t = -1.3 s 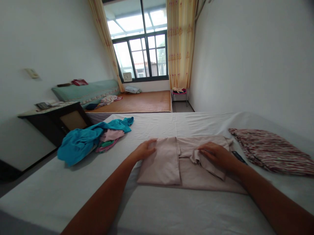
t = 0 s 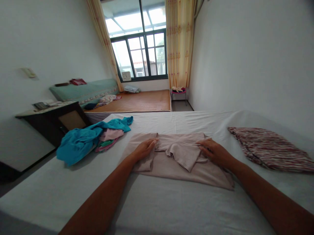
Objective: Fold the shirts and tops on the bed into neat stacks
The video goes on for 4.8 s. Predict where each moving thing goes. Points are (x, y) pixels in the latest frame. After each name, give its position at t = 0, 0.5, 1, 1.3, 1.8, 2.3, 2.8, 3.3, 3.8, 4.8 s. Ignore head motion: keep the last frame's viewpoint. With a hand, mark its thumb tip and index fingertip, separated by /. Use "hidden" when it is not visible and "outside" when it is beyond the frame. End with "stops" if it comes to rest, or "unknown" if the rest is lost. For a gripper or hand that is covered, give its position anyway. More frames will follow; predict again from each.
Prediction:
beige shirt: (179, 160) (177, 159) (173, 158) (175, 158) (204, 162) (204, 164) (197, 160) (191, 159) (191, 159) (186, 161)
left hand: (156, 143)/(159, 141) (157, 147)/(158, 140) (134, 144)/(131, 142) (138, 145)/(135, 146) (199, 140)/(197, 136) (209, 153)/(212, 149) (183, 153)/(182, 142) (184, 165)/(192, 157) (179, 149)/(182, 143) (174, 149)/(176, 143)
right hand: (200, 148)/(195, 144) (199, 152)/(193, 143) (202, 150)/(196, 148) (207, 145)/(201, 144) (214, 137)/(209, 136) (206, 142)/(205, 135) (202, 148)/(197, 138) (203, 144)/(200, 137) (192, 154)/(186, 146) (205, 143)/(210, 136)

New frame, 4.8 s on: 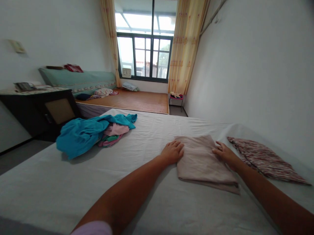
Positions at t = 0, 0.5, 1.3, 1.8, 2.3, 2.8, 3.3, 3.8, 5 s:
beige shirt: (202, 162) (219, 160) (285, 152) outside (289, 146) stops
pink T-shirt with red collar: (116, 132) (116, 132) (116, 132) (116, 132) (116, 132) (116, 132) (118, 132) (129, 121) (185, 145)
turquoise garment: (84, 134) (84, 134) (84, 134) (84, 134) (84, 134) (84, 134) (84, 134) (84, 134) (101, 134)
left hand: (183, 151)/(184, 145) (183, 150)/(184, 144) (182, 150)/(182, 144) (182, 150)/(183, 145) (182, 153)/(184, 146) (165, 144)/(167, 142) (120, 130)/(117, 125) (131, 112)/(126, 109) (144, 135)/(142, 130)
right hand: (212, 149)/(215, 142) (209, 151)/(207, 148) (278, 145)/(277, 143) (236, 146)/(234, 140) unknown

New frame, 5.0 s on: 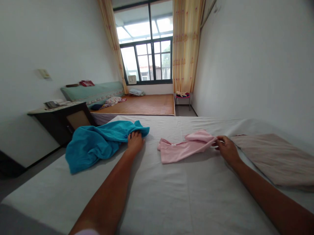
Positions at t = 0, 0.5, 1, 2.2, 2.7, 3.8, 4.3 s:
pink T-shirt with red collar: (186, 148) (185, 151) (187, 141) (189, 150) (180, 172) stops
left hand: (143, 139)/(142, 134) (164, 145)/(167, 142) (150, 136)/(151, 135) (155, 148)/(156, 148) (155, 141)/(157, 139) (154, 141)/(157, 140) (149, 140)/(153, 139)
right hand: (215, 140)/(214, 140) (204, 147)/(202, 141) unknown

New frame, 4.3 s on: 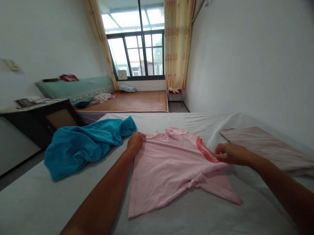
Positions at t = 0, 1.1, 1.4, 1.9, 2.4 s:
pink T-shirt with red collar: (173, 168) (173, 161) (173, 160) (177, 164) (179, 162)
left hand: (143, 138)/(146, 137) (148, 126)/(149, 125) (149, 127)/(152, 127) (154, 145)/(156, 145) (163, 185)/(163, 180)
right hand: (215, 155)/(215, 157) (191, 121)/(189, 121) (192, 122)/(189, 123) (198, 142)/(193, 141) (207, 179)/(207, 172)

